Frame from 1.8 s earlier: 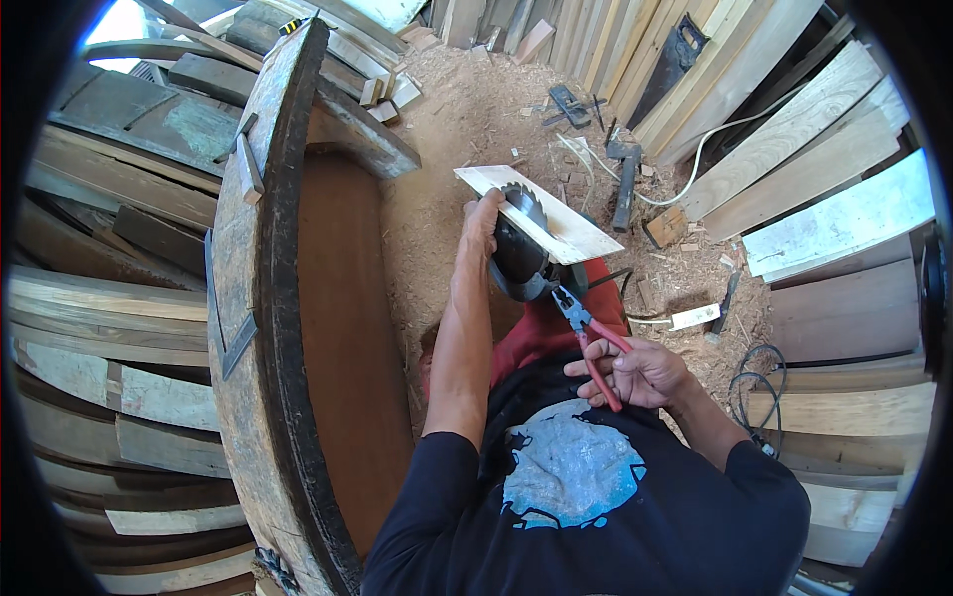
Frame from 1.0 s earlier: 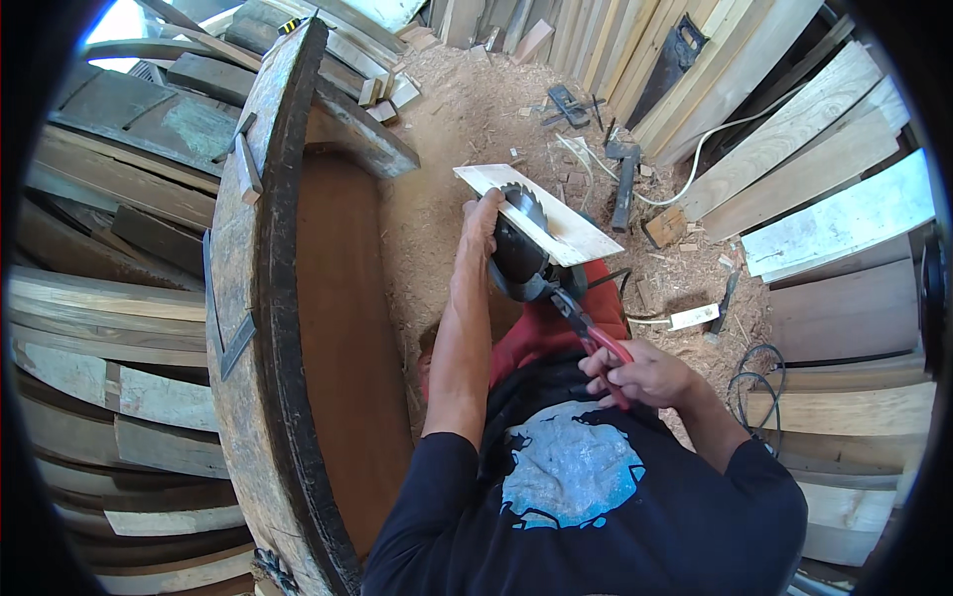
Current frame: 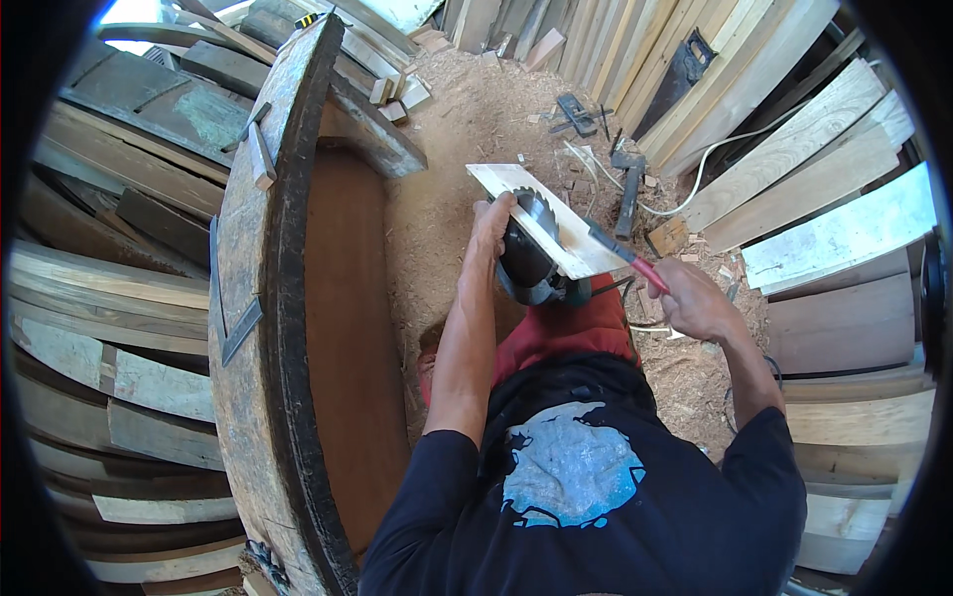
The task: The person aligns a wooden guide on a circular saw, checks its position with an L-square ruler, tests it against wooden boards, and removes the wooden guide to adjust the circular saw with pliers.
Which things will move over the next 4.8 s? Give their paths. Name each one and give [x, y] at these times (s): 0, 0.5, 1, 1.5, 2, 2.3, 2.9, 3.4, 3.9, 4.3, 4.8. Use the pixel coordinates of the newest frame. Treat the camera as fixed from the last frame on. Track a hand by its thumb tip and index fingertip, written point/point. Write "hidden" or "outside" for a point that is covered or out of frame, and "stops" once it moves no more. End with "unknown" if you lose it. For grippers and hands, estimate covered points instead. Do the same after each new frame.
circular saw with wooden guide plate: [539, 240] [538, 240] [536, 238] [542, 239] [540, 243] [544, 253] [526, 198] [535, 207] [552, 254] [562, 255] [564, 254]
red-handled pliers: [634, 262] [618, 333] [592, 328] [588, 336] [672, 293] [652, 291] hidden hidden [642, 306] stops
metal L-square ruler: [219, 294] [219, 294] [219, 294] [219, 294] [219, 294] [219, 294] [219, 294] [229, 298] [626, 106] [635, 151] [622, 147]
left hand: [511, 198]/[516, 205] [510, 196]/[518, 203] [508, 195]/[515, 202] [512, 196]/[518, 205] [514, 204]/[510, 210] [521, 208]/[494, 211] [553, 222]/[513, 204] [539, 216]/[503, 206] [531, 210]/[499, 207] [540, 207]/[510, 207] [545, 206]/[508, 204]
right hand: [672, 300]/[662, 295] [653, 376]/[636, 371] [620, 373]/[607, 368] [616, 378]/[605, 369] [670, 315]/[670, 319] [655, 309]/[660, 305] [293, 322]/[250, 304] [285, 317]/[250, 307] [743, 73]/[729, 80] [728, 117]/[725, 132] [717, 105]/[713, 118]

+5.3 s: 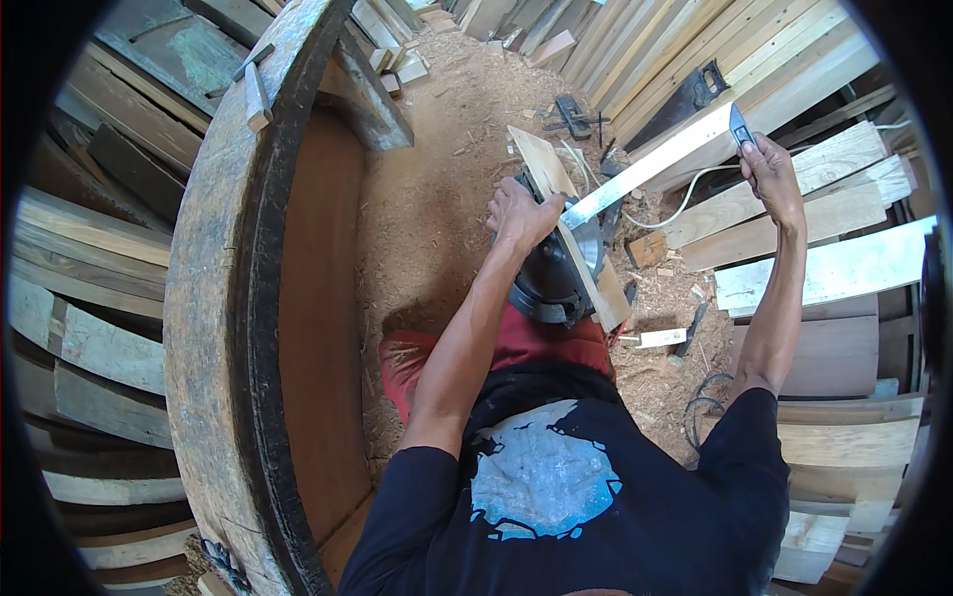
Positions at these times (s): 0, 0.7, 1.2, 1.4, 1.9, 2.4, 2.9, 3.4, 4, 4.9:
circular saw with wooden guide plate: [566, 252] [566, 250] [563, 252] [560, 250] [536, 247] [528, 241] [528, 237] [532, 238] [532, 241] [528, 250]
red-handled pliers: [627, 305] [627, 305] [627, 305] [627, 305] [627, 305] [612, 317] [672, 273] [661, 262] [629, 285] [613, 349]
metal L-square ruler: [660, 158] [666, 158] [666, 169] [710, 127] [683, 265] [670, 252] [670, 252] [670, 252] [670, 252] [638, 269]
left hand: [559, 202]/[511, 189] [560, 200]/[510, 188] [556, 200]/[510, 189] [548, 200]/[516, 193] [523, 194]/[499, 191] [500, 193]/[505, 201] [509, 188]/[510, 198] [516, 189]/[496, 193] [520, 190]/[501, 192] [510, 200]/[510, 200]
right hand: [742, 142]/[739, 156] [752, 143]/[748, 159] [751, 160]/[748, 178] [774, 182]/[765, 183] [642, 327]/[640, 307] [608, 322]/[624, 314] [650, 293]/[663, 261] [642, 302]/[640, 255] [638, 313]/[629, 269] [636, 329]/[641, 318]

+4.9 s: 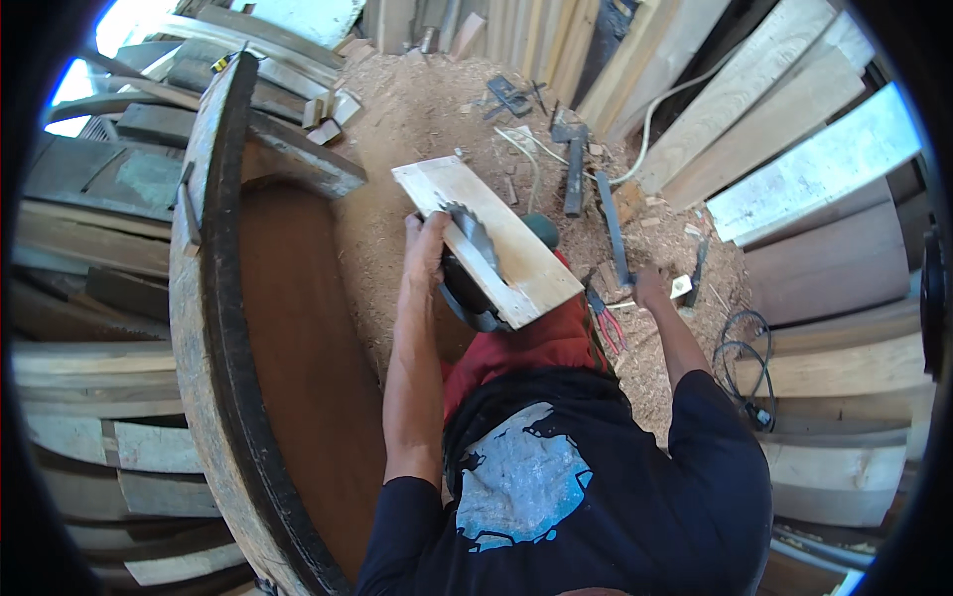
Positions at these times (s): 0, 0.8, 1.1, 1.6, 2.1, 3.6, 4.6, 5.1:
circular saw with wooden guide plate: [481, 256] [502, 245] [512, 243] [507, 246] [513, 246] [521, 245] [484, 246] [484, 246]
red-handled pliers: [605, 317] [605, 317] [605, 317] [605, 317] [605, 317] [605, 317] [597, 307] [599, 299]
metal L-square ruler: [614, 232] [622, 125] [584, 136] [551, 131] [556, 129] [573, 130] [598, 228] [598, 228]
left hand: [445, 216]/[449, 213] [469, 204]/[447, 206] [476, 201]/[455, 203] [478, 205]/[455, 205] [486, 205]/[454, 201] [496, 201]/[454, 198] [453, 205]/[442, 205] [454, 201]/[441, 203]
right hand: [638, 291]/[641, 277] [692, 147]/[686, 148] [686, 79]/[674, 87] [640, 59]/[635, 71] [641, 53]/[637, 63] [653, 62]/[646, 72] [601, 316]/[606, 302] [599, 317]/[606, 300]

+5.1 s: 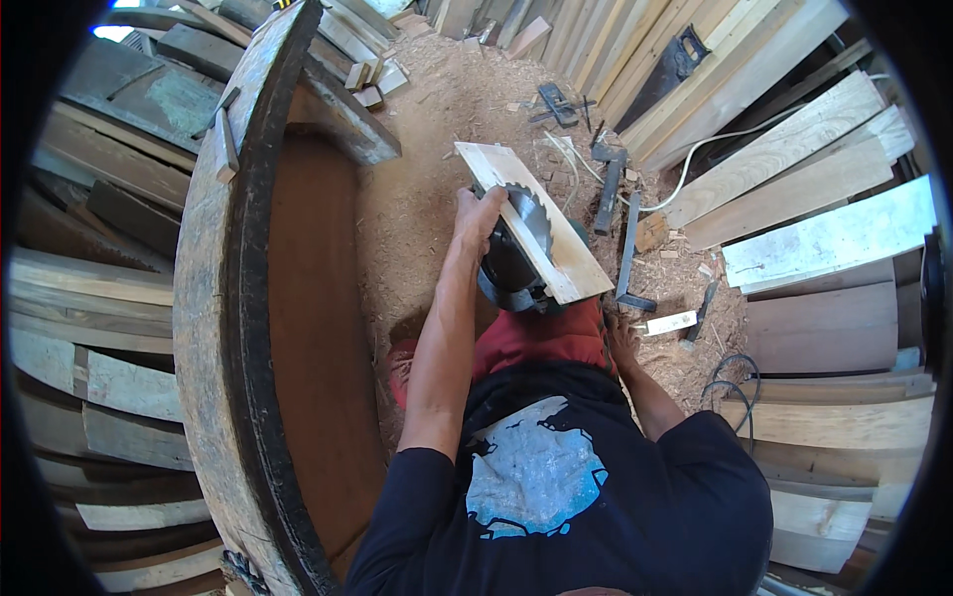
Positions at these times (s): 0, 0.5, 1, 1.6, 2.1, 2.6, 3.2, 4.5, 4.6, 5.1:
circular saw with wooden guide plate: [526, 240] [532, 237] [532, 236] [532, 237] [526, 241] [537, 249] [546, 241] [563, 243] stops
red-handled pliers: [612, 316] [648, 321] [614, 291] [608, 295] [634, 311] [622, 353] stops
metal L-square ruler: [628, 249] [628, 249] [628, 249] [628, 249] [628, 249] [642, 247] [686, 145] [651, 145] [654, 149] [657, 154]
left hand: [509, 189]/[491, 188] [502, 191]/[486, 192] [508, 190]/[497, 192] [509, 192]/[491, 194] [511, 191]/[495, 188] [515, 200]/[498, 193] [531, 194]/[507, 194] [552, 196]/[509, 185] stops
right hand: [607, 334]/[616, 319] [637, 321]/[633, 313] [621, 313]/[614, 265] [623, 307]/[622, 259] [631, 317]/[637, 301] [635, 304]/[639, 290] [779, 166]/[768, 168] [735, 105]/[726, 112] [736, 105]/[728, 115] [742, 115]/[735, 126]

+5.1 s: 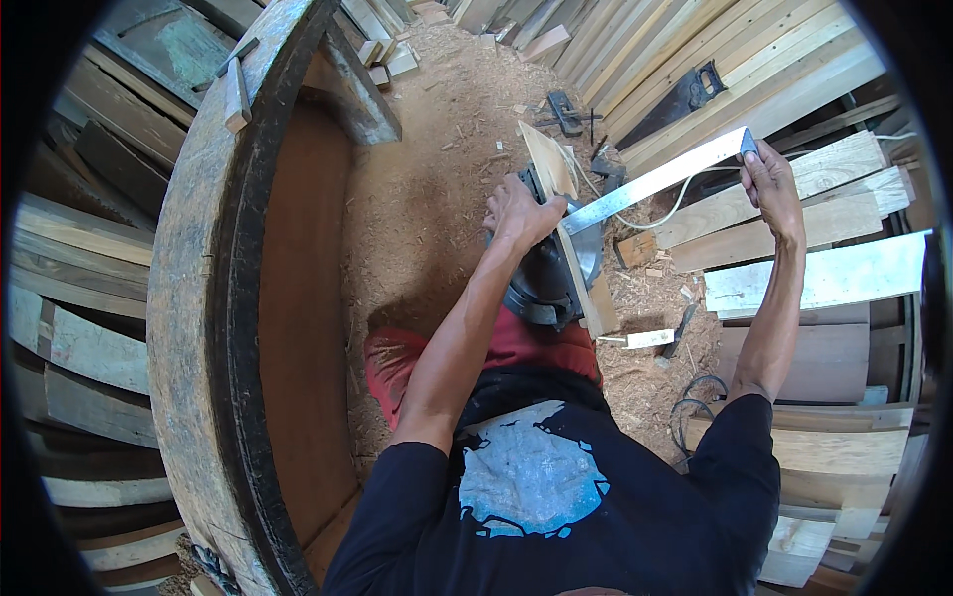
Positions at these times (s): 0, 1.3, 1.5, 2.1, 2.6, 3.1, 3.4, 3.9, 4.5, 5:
circular saw with wooden guide plate: [561, 250] [536, 250] [540, 246] [548, 244] [522, 242] [495, 246] [500, 246] [509, 238] [522, 241] [523, 245]
red-handled pliers: [600, 362] [600, 362] [600, 362] [600, 362] [600, 362] [600, 362] [600, 362] [597, 346] [632, 293] [619, 295]
metal L-square ruler: [664, 176] [598, 259] [597, 280] stops
left hand: [557, 203]/[511, 184] [524, 200]/[500, 192] [529, 198]/[507, 193] [542, 198]/[517, 194] [507, 185]/[510, 190] [465, 196]/[473, 197] [477, 195]/[481, 195] [486, 189]/[490, 195] [510, 190]/[497, 190] [510, 194]/[497, 189]
right hand: [746, 152]/[738, 161] [618, 299]/[617, 306] [620, 301]/[626, 304] [635, 297]/[633, 305] [628, 338]/[627, 341] [580, 350]/[597, 343] [581, 339]/[595, 333] [589, 363]/[592, 356] [631, 310]/[616, 270] [622, 320]/[602, 278]

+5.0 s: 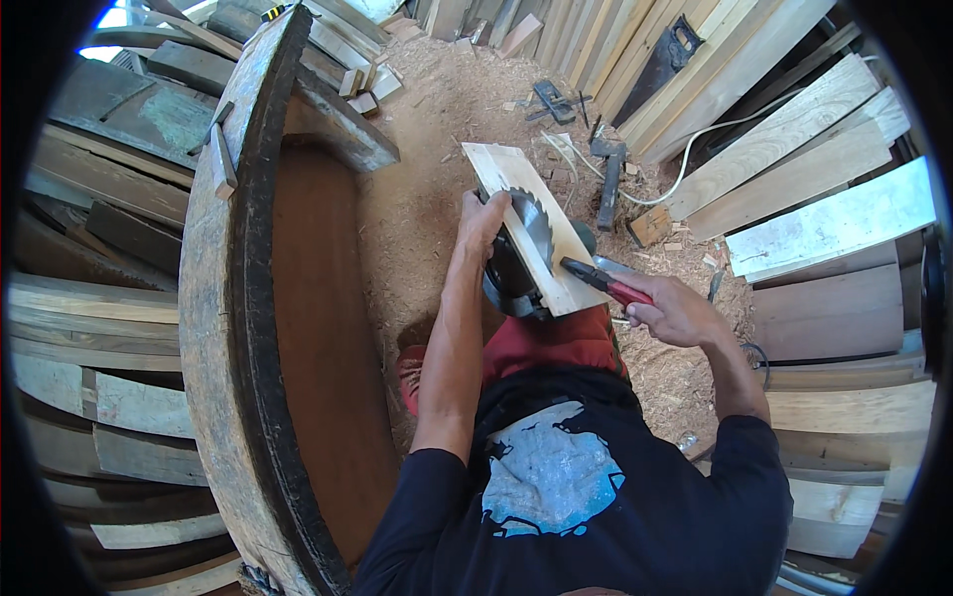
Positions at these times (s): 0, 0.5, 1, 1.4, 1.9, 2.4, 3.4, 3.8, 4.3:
circular saw with wooden guide plate: [530, 243] [526, 239] [528, 253] [547, 249] [554, 245] [556, 245] [568, 245] stops
red-handled pliers: [610, 286] [648, 251] [622, 343] [622, 343] hidden hidden hidden hidden hidden
metal L-square ruler: [614, 267] [614, 267] [608, 268] [615, 265] [673, 127] [643, 140] [655, 148] stops
left hand: [507, 196]/[495, 193] [507, 193]/[498, 192] [501, 203]/[498, 201] [527, 200]/[502, 195] [535, 197]/[503, 194] [533, 198]/[502, 194] [552, 196]/[510, 189] stops
right hand: [633, 305]/[606, 265] [646, 279]/[644, 246] [629, 302]/[646, 295] [646, 279]/[648, 277] [774, 125]/[759, 119] [733, 108]/[718, 109] [746, 119]/[732, 119] stops

